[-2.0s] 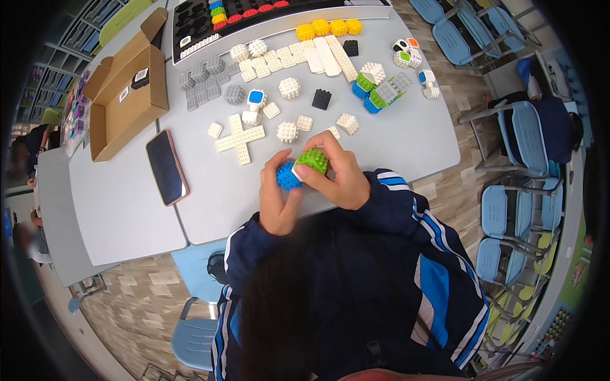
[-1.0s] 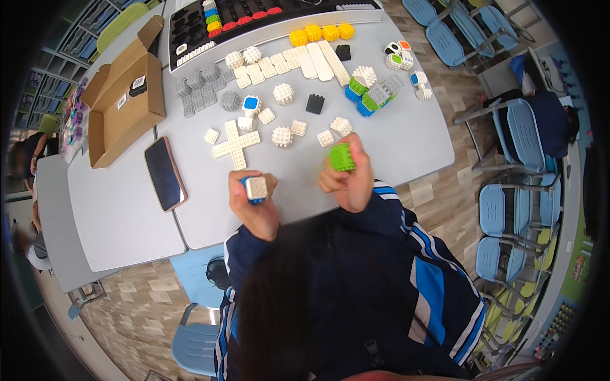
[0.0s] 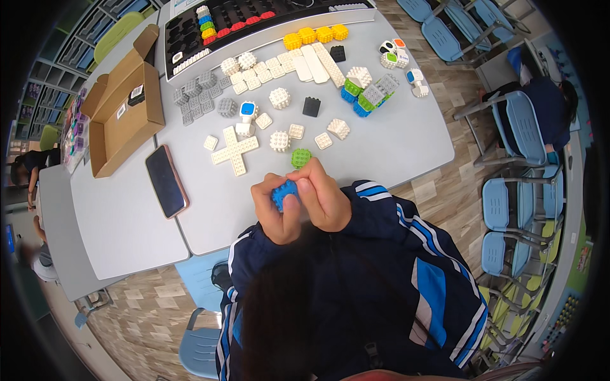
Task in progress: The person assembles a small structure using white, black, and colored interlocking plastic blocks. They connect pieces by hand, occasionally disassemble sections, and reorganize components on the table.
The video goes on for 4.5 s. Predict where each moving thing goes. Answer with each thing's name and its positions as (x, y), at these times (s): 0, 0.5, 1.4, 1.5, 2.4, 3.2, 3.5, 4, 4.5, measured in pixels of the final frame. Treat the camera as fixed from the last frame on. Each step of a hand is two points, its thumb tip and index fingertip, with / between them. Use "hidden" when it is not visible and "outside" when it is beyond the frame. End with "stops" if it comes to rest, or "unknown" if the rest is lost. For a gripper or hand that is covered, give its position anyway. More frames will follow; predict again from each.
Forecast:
blue studded block: (284, 195) (253, 185) (266, 177) stops
small white square plate: (310, 163) (345, 155) stops
green studded block: (366, 102) (366, 102) (367, 103) (371, 107) (340, 232) (341, 234) (326, 200) (330, 203) (337, 233)
green studded block: hidden hidden hidden hidden (319, 224) (318, 225) (297, 193) (305, 193) (312, 235)
blue studded block: (360, 110) (360, 110) (360, 108) (362, 115) (331, 253) (329, 233) (328, 225) (326, 226) hidden
gray studded block: (375, 94) (375, 94) (378, 99) (387, 102) (336, 204) (362, 159) (365, 114) (366, 109) (366, 109)
gray studded block: (388, 85) (388, 85) (402, 101) (404, 104) hidden hidden hidden (382, 128) (382, 128)
small gray square plate: hidden hidden hidden hidden hidden (345, 223) (326, 184) (333, 186) (359, 186)
left hand: (287, 197)/(279, 180) (261, 193)/(245, 169) (252, 194)/(235, 172) (261, 189)/(239, 165) (338, 245)/(340, 232) (337, 253)/(339, 228) (331, 220)/(327, 192) (333, 220)/(328, 198) (334, 253)/(337, 232)
right hand: (300, 182)/(293, 176) (342, 162)/(340, 150) (367, 113)/(379, 87) (370, 116)/(391, 92) (316, 212)/(322, 207) (356, 139)/(352, 154) (352, 121)/(364, 108) (332, 196)/(321, 176) (356, 185)/(348, 180)

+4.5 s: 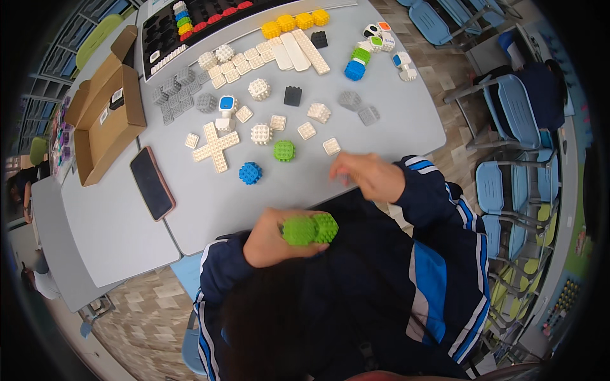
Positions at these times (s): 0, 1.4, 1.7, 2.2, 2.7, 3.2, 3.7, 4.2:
green studded block: (324, 228) (316, 202) (343, 133) (332, 113) stops
green studded block: (298, 231) (295, 210) (291, 217) (287, 182) (330, 147) (307, 129) stops
blue studded block: hidden (321, 224) (318, 231) (316, 227) (315, 222) (292, 177) (287, 173) (282, 168)
blue studded block: hidden (296, 229) (293, 234) (287, 203) (291, 223) (270, 186) (276, 191) (263, 177)
small gray square plate: (344, 177) (320, 89) stops
small white square plate: hidden hidden hidden (287, 198) (293, 216) (268, 179) (274, 185) (269, 133)
small white square plate: hidden (319, 214) (317, 218) (316, 215) (316, 212) (289, 167) (287, 163) (284, 159)
left hand: (322, 247)/(324, 226) (324, 236)/(318, 217) (318, 241)/(318, 217) (314, 208)/(309, 199) (318, 232)/(319, 208) (302, 188)/(278, 151) (299, 194)/(274, 145) (294, 176)/(251, 128)
right hand: (342, 176)/(333, 170) (296, 184)/(309, 195) (328, 124)/(332, 128) (293, 190)/(290, 147) (308, 151)/(312, 138) (302, 173)/(292, 146) (284, 190)/(276, 179) (279, 139)/(270, 129)

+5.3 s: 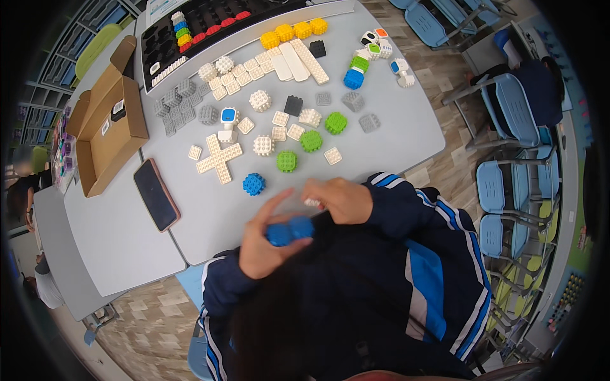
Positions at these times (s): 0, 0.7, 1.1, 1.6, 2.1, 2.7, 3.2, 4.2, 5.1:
blue studded block: (301, 228) (220, 180) stops
blue studded block: (278, 234) (215, 200) (212, 206) stops
small white square plate: (312, 201) (310, 171) stops
blue studded block: (354, 79) (354, 79) (370, 84) (316, 223) (325, 240) (278, 101) stops
green studded block: (359, 65) (359, 65) (353, 66) (293, 239) (288, 256) (267, 191) (279, 196) (286, 175) (291, 170)
white studded block: (364, 55) (364, 55) (341, 55) hidden hidden (255, 206) (258, 201) (264, 188) (267, 183)
small white square plate: hidden hidden (361, 75) (303, 228) (302, 253) (277, 180) (295, 175) (295, 105) (295, 105)
left hand: (305, 239)/(286, 191) (247, 198)/(199, 172) (236, 217)/(148, 207) (307, 241)/(300, 213) (309, 254)/(309, 234) (279, 199)/(270, 163) (280, 202)/(277, 177) (279, 191)/(259, 154) (262, 178)/(273, 167)
right hand: (315, 209)/(308, 201) (357, 89)/(361, 76) (353, 89)/(362, 77) (299, 243)/(303, 216) (318, 237)/(318, 232) (280, 156)/(288, 132) (297, 158)/(294, 159) (280, 172)/(285, 162) (276, 169)/(286, 160)

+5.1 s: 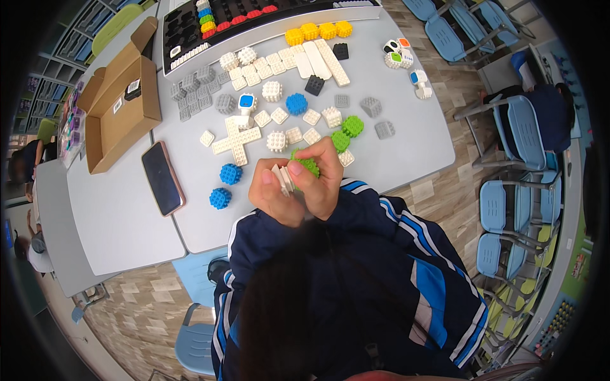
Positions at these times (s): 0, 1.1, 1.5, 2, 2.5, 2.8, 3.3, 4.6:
gray studded block: (371, 107) (371, 107) (371, 107) (371, 107) (371, 107) (375, 102) (365, 102) (359, 136)
green studded block: (305, 169) (315, 131) stops
white studded block: (280, 179) (281, 147) (278, 170) (257, 170) (240, 170) (256, 154) hidden (260, 157)
small white square plate: (287, 178) (288, 147) (300, 141) (313, 135) (325, 129) (311, 98) stops
left hand: (276, 173)/(285, 164) (287, 156)/(273, 125) (286, 163)/(284, 149) (279, 190)/(272, 177) (251, 165)/(237, 158) (257, 158)/(245, 145) (281, 142)/(277, 129) (250, 180)/(261, 175)
right hand: (290, 166)/(300, 158) (290, 148)/(287, 139) (287, 166)/(279, 160) (290, 196)/(284, 193) (327, 135)/(325, 125) (374, 112)/(370, 93) (374, 105)/(375, 95) (365, 133)/(361, 134)

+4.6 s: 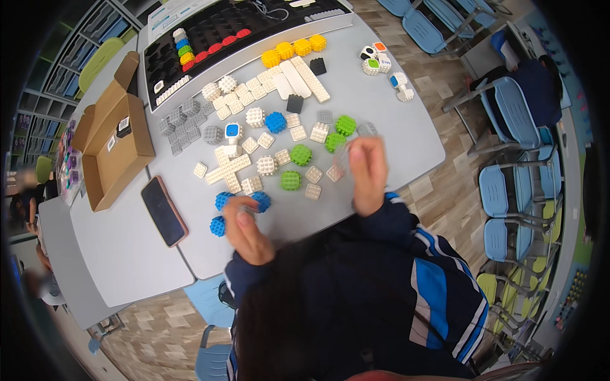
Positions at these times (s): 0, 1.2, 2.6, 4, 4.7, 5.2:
blue studded block: (224, 201) (224, 201) (255, 213) stops
blue studded block: (218, 226) (217, 227) (243, 220) (238, 221) stops
gray studded block: (343, 152) (349, 99) stops
small gray square plate: (245, 210) (220, 190) stops
yellow studded block: (302, 47) (302, 47) (302, 47) (301, 50) (295, 18) (198, 46)
yellow studded block: (317, 43) (317, 43) (317, 43) (314, 47) (311, 12) (207, 35)
left hand: (243, 209)/(254, 202) (216, 228)/(187, 209) (259, 227)/(252, 205) (278, 66)/(276, 52) (95, 129)/(89, 114) (52, 231)/(52, 218)
right hand: (348, 149)/(345, 150) (353, 157)/(355, 123) (284, 214)/(266, 197) (315, 56)/(302, 42) (305, 23)/(296, 9) (208, 44)/(200, 37)

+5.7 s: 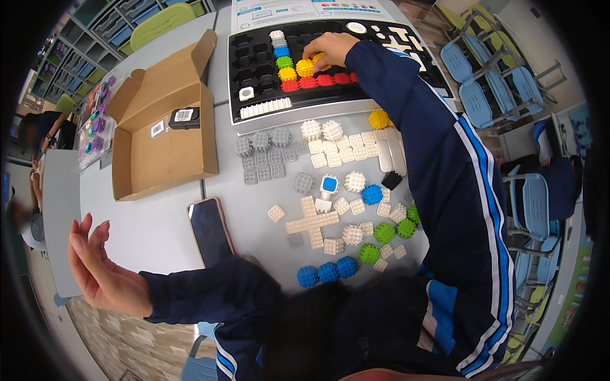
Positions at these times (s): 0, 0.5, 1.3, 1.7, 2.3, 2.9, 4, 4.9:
yellow studded block: (378, 119) (378, 119) (378, 119) (378, 119) (380, 119) (370, 96) (335, 68) (336, 68)
left hand: (74, 241)/(73, 222) (76, 234)/(76, 217) (78, 223)/(81, 207) (79, 220)/(82, 204) (79, 223)/(81, 207) (77, 232)/(79, 216) (76, 243)/(77, 222) (77, 233)/(80, 215)
right hand: (314, 70)/(307, 58) (314, 72)/(306, 61) (322, 64)/(309, 59) (323, 65)/(309, 61) (386, 119)/(379, 109) (380, 97)/(370, 85) (343, 70)/(331, 60) (400, 121)/(391, 110)

